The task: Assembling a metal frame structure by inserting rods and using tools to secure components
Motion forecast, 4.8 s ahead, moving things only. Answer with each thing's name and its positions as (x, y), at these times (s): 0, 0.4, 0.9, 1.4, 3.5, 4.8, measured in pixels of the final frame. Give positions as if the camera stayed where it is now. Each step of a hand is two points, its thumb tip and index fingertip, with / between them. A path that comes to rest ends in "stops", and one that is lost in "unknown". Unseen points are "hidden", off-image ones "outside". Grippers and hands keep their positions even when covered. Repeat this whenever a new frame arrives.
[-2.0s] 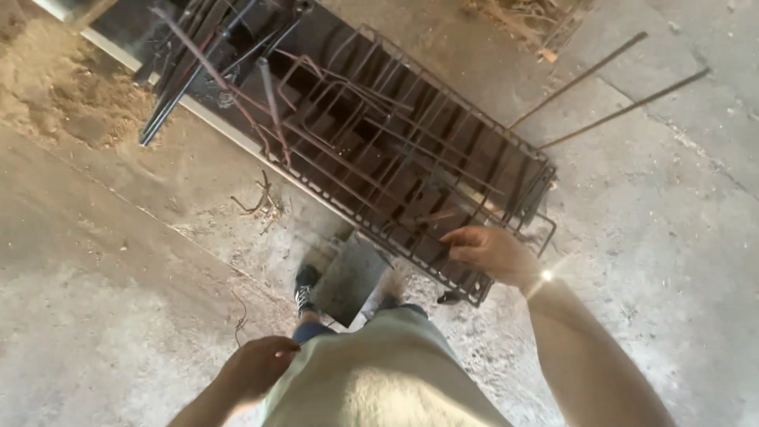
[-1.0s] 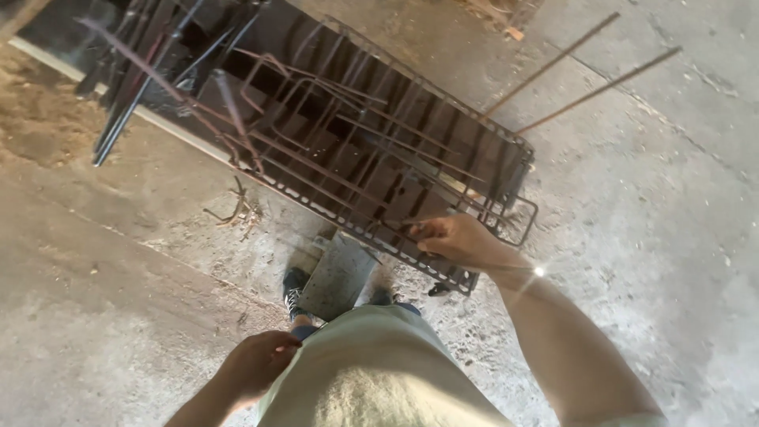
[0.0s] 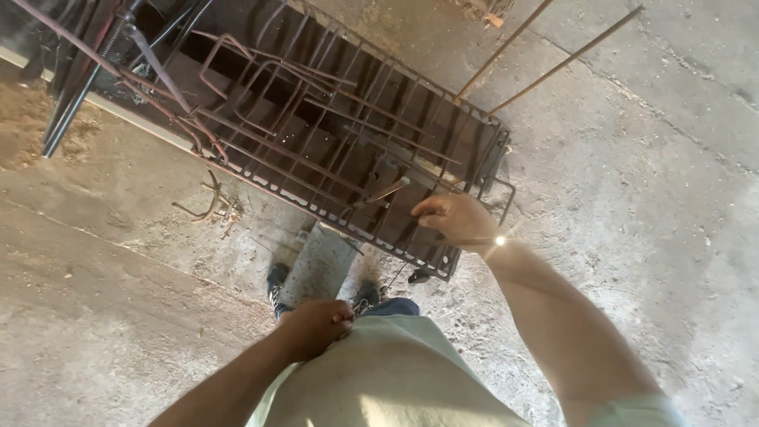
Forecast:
long-handled steel pincers: (185, 21) (185, 21) (185, 21) (185, 21) (185, 21) outside
long thin bent tie wire: (252, 286) (268, 275) hidden hidden hidden outside
left hand: (347, 325)/(343, 330) (346, 327)/(346, 324) (362, 318)/(363, 315) (373, 327)/(371, 321) outside outside
right hand: (419, 221)/(412, 216) (411, 221)/(407, 213) (439, 264)/(435, 263) (420, 291)/(409, 303) (211, 262)/(211, 250) outside

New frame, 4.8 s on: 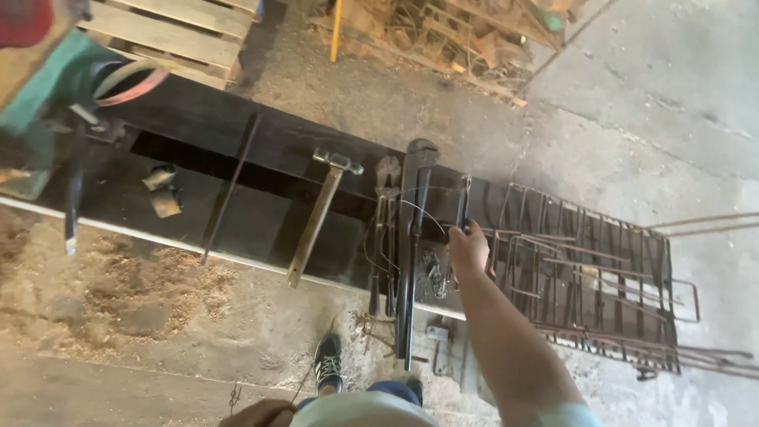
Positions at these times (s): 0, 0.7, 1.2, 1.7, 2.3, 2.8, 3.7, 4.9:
long-handled steel pincers: (463, 216) (466, 359) (466, 388) (458, 383) (444, 382) (436, 378) (441, 398) (432, 402)
long thin bent tie wire: (302, 382) (355, 321) (380, 361) (345, 357) (314, 346) (308, 336) (313, 343) (297, 345)
left hand: (290, 411)/(299, 405) (431, 358)/(424, 388) (475, 415)/outside (440, 402)/outside (409, 404)/(398, 410) (395, 388)/(388, 405) (395, 398)/(378, 418) (361, 400)/(342, 415)
right hand: (457, 236)/(470, 221) (459, 366)/(466, 349) (470, 384)/(464, 366) (461, 384)/(453, 365) (450, 383)/(445, 362) (444, 382)/(440, 363) (457, 417)/(460, 407) (461, 420)/(466, 415)

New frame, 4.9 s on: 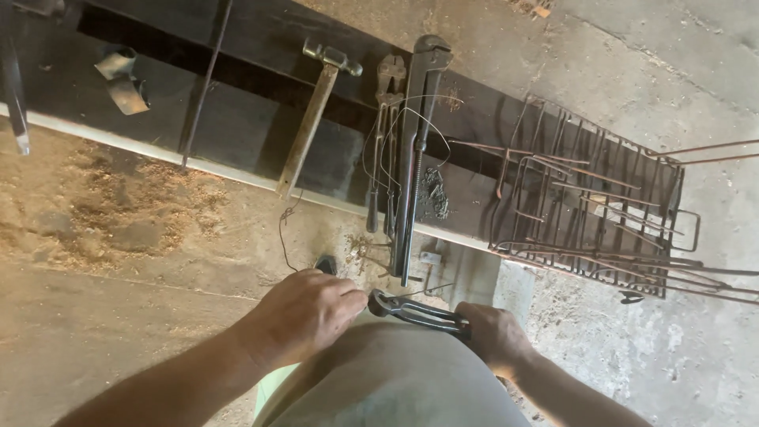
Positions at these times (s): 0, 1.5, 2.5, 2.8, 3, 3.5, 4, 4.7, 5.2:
long-handled steel pincers: (425, 316) (443, 316) (442, 305) (440, 305) (446, 315) (445, 299) (459, 322) stops
long thin bent tie wire: (286, 254) (288, 237) (293, 235) (291, 234) (297, 229) (311, 215) hidden hidden (256, 66)
left hand: (354, 309)/(335, 322) (377, 285)/(364, 300) (377, 286)/(356, 310) (372, 284)/(348, 310) (387, 300)/(369, 317) (392, 289)/(358, 307) (349, 245)/(337, 252) (338, 59)/(320, 55) (274, 141)/(289, 136)
right hand: (453, 331)/(458, 327) (461, 331)/(456, 308) (460, 317)/(456, 292) (459, 319)/(453, 293) (458, 322)/(458, 313) (465, 302)/(466, 295) (466, 325)/(466, 315) (460, 335)/(463, 319) (479, 327)/(475, 327)

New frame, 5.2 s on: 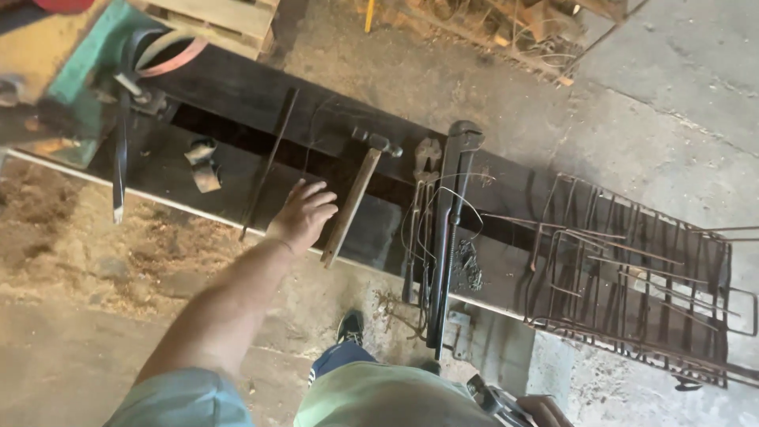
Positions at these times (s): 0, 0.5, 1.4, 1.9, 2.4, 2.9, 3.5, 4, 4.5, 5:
long-handled steel pincers: (503, 406) (476, 379) (473, 391) (506, 326) (490, 294) stops
short piece of tie wire: hidden hidden hidden (425, 347) (426, 349) (487, 383) hidden hidden (635, 423) hidden
left hand: (322, 214)/(335, 210) (372, 253)/(375, 248) (468, 326)/(473, 338) (418, 350)/(422, 361) (420, 372)/(422, 371) (488, 393)/(486, 391) outside outside outside outside
right hand: (519, 413)/(515, 411) (495, 382)/(491, 372) (496, 411)/(486, 396) (495, 343)/(488, 361) (494, 340)/(481, 338) (523, 353)/(510, 355) outside outside outside (747, 335)/(742, 327)

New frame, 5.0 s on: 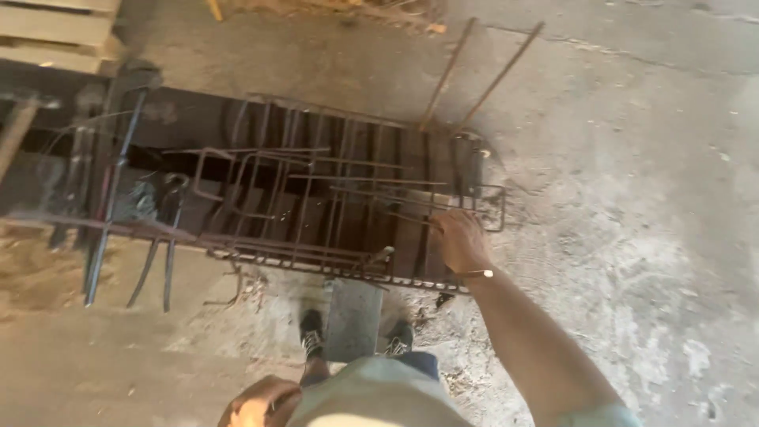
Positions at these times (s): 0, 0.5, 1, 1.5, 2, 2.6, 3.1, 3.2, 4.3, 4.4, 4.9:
short piece of tie wire: hidden hidden hidden hidden hidden (379, 315) (405, 306) (413, 305) (425, 290) stops
left hand: (298, 389)/(294, 413) (289, 381)/(295, 374) (323, 372)/(327, 370) (341, 362)/(348, 356) (345, 354)/(349, 353) (368, 331)/(376, 327) (397, 321)/(403, 317) (406, 324)/(410, 318) (420, 297)/(424, 295) (421, 297)/(428, 293) (426, 294)/(431, 290)
right hand: (432, 230)/(434, 223) (427, 227)/(425, 229) (434, 272)/(432, 269) (423, 276)/(421, 274) (424, 277)/(423, 273) (417, 275)/(410, 274) (428, 277)/(417, 275) stops

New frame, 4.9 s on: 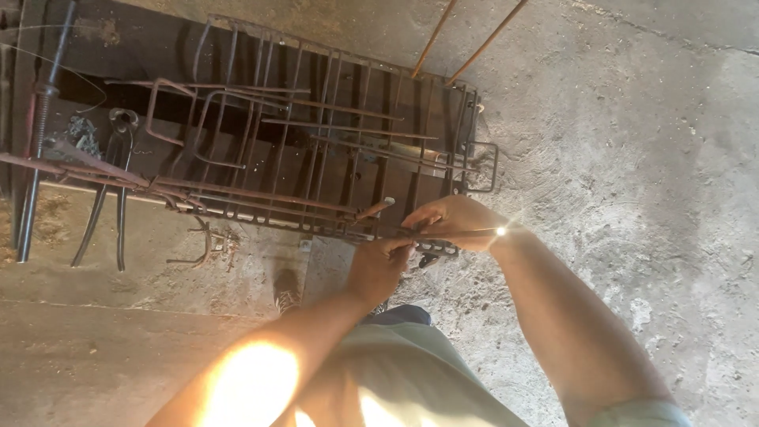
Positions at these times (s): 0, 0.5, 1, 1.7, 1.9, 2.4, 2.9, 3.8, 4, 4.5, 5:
short piece of tie wire: (413, 243) (393, 278) (376, 294) (412, 286) (418, 290) (407, 300) (385, 302) (452, 295) (463, 299) stops
left hand: (411, 250)/(416, 246) (385, 288)/(385, 291) (368, 299)/(372, 295) (412, 294)/(418, 296) (415, 298)/(420, 305) (394, 312)/(383, 331) (373, 311)/(375, 316) (447, 308)/(439, 315) (451, 310)/(446, 320) (467, 317)/(460, 318) (464, 311)/(457, 317)
right hand: (420, 229)/(402, 225) (434, 224)/(421, 220) (425, 233)/(425, 221) (418, 283)/(410, 272) (422, 289)/(419, 276) (413, 289)/(411, 281) (417, 284)/(395, 288) (489, 279)/(457, 280) (498, 282)/(467, 285) (506, 286)/(479, 294) (503, 288)/(473, 290)

